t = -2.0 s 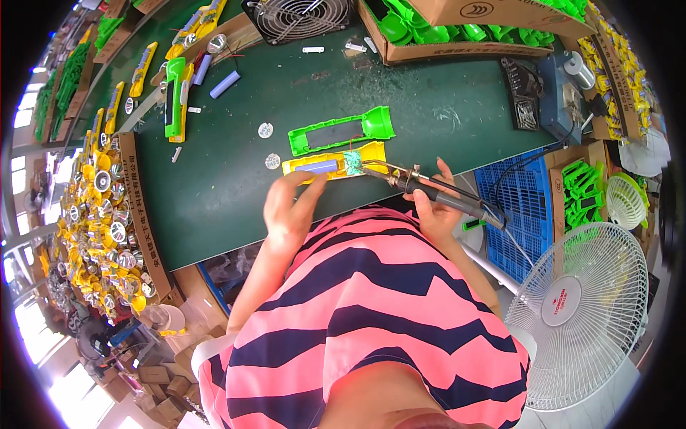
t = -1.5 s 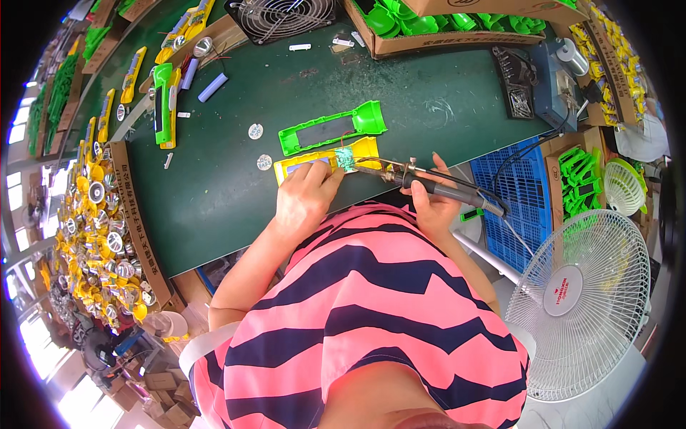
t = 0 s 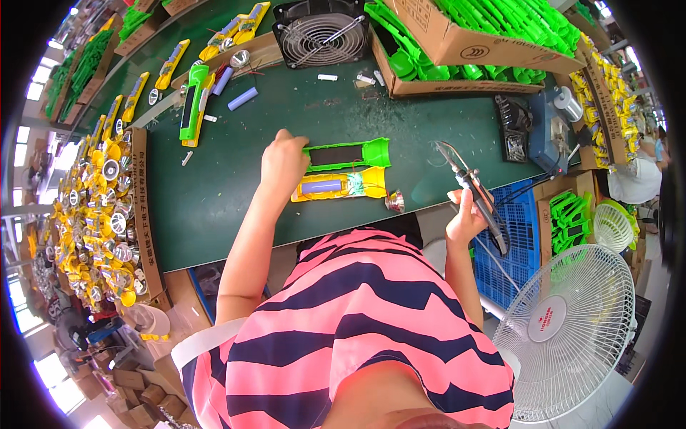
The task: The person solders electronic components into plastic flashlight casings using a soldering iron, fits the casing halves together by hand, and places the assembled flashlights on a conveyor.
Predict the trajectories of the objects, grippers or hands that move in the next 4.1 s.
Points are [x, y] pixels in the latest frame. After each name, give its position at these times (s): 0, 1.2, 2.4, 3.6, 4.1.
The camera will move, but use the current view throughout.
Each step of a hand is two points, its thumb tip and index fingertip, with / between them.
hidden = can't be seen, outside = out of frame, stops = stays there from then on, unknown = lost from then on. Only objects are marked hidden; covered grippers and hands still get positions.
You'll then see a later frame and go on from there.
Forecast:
soldering iron: [474, 193] [487, 186] [561, 19] [410, 154] [390, 194]
yellow flashlight half with battery and circuit: [339, 186] outside outside hidden hidden
green flashlight casing half: [343, 156] outside outside hidden hidden
yellow flashlight half with battery and circuit: hidden [371, 1] [324, 192] [326, 198] [331, 202]
green flashlight casing half: hidden hidden hidden [371, 144] [360, 180]
left hand: [298, 154]/[303, 139] [351, 2]/outside [337, 200]/[336, 188] [335, 179]/[341, 169] [322, 175]/[325, 173]
right hand: [465, 193]/[475, 181] [483, 183]/[493, 177] [549, 22]/outside [407, 169]/[403, 147] [393, 213]/[388, 196]

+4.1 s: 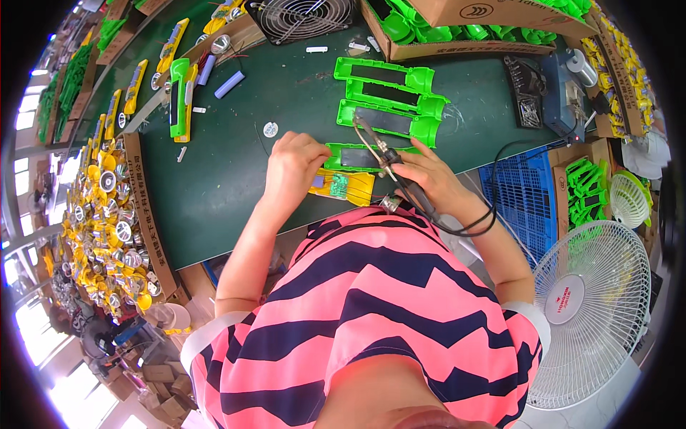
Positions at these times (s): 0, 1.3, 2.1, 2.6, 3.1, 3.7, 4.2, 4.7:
soldering iron: [397, 169] [416, 151] [436, 164] [436, 160] [425, 155] [441, 163] [433, 159] [399, 173]
green flashlight casing half: [362, 158] [362, 159] [377, 160] [379, 159] [365, 156] [343, 155] [344, 156] [345, 150]
left hand: [321, 156]/[325, 154] [332, 157]/[333, 156] [331, 155]/[333, 155] [346, 184]/[357, 175] [353, 182]/[361, 175] [352, 157]/[354, 158] [352, 156]/[353, 157] unknown
right hand: [401, 189]/[393, 173] [402, 153]/[399, 151] [422, 180]/[431, 153] [418, 181]/[433, 150] [407, 180]/[423, 145] [427, 167]/[429, 155] [418, 163]/[418, 154] [384, 198]/[397, 161]

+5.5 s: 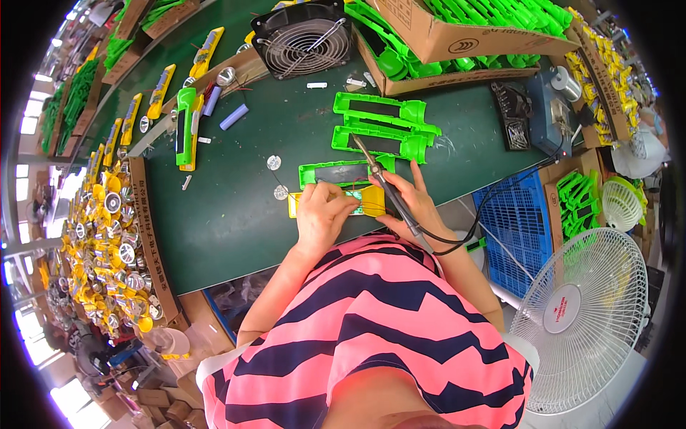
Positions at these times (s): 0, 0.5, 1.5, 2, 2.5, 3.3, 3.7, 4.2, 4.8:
soldering iron: [388, 191] [427, 218] [434, 219] [430, 227] [429, 228] [424, 227] [431, 223] [429, 167] [455, 176]
yellow flashlight half with battery and circuit: [339, 202] [339, 198] [339, 201] [338, 199] [338, 199] [337, 199] [337, 200] [342, 199] [338, 175]
green flashlight casing half: [346, 172] [346, 172] [346, 172] [346, 172] [346, 172] [346, 172] [346, 172] [346, 172] [331, 158]
left hand: [351, 207]/[352, 202] [341, 204]/[338, 201] [340, 204]/[337, 200] [292, 191]/[283, 194] [338, 221]/[349, 208] [338, 224]/[348, 208] [338, 223]/[348, 210] [327, 214]/[322, 153] [305, 195]/[275, 172]
right hand: [380, 224]/[375, 182] [410, 221]/[415, 206] [419, 218]/[424, 204] [412, 224]/[419, 211] [410, 229]/[416, 217] [404, 229]/[410, 218] [415, 223]/[420, 211] [423, 172]/[425, 155] [442, 178]/[452, 165]

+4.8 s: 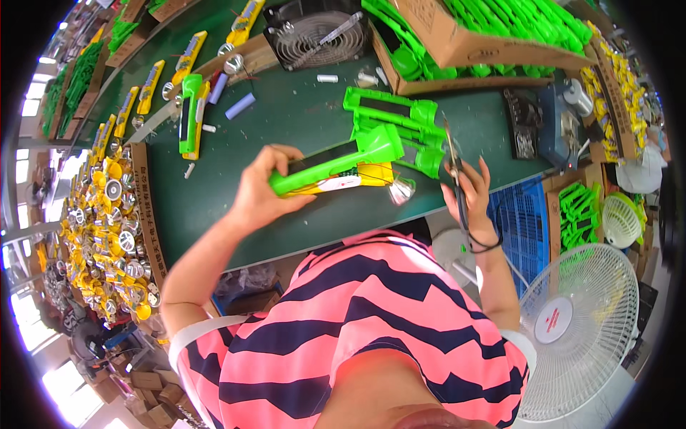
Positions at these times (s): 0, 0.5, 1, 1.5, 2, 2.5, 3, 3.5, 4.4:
soldering iron: [458, 184] [471, 183] [471, 200] [470, 193] [430, 182] [421, 187] [412, 199] [429, 205] [423, 180]
yellow flashlight half with battery and circuit: [343, 178] outside outside hidden hidden hidden hidden hidden hidden
green flashlight casing half: [337, 161] outside outside hidden hidden hidden hidden hidden hidden
green flashlight casing half: [405, 153] [405, 153] [405, 153] [405, 153] [394, 149] [384, 158] [340, 180] [346, 179] [346, 172]
yellow flashlight half with battery and circuit: hidden outside [352, 11] outside [334, 201] [329, 203] [329, 208] [331, 197] [331, 197]
left hand: [309, 196]/[280, 173] outside outside outside [301, 184]/[295, 181] [349, 196]/[355, 188] [332, 200]/[337, 185] [333, 208]/[337, 192] [311, 177]/[313, 175]
right hand: [445, 185]/[456, 174] [458, 190]/[473, 174] [457, 197]/[473, 181] [454, 188]/[468, 172] [430, 182]/[429, 167] [420, 193]/[417, 175] [402, 210]/[400, 196] [418, 225]/[415, 205] [411, 187]/[415, 171]

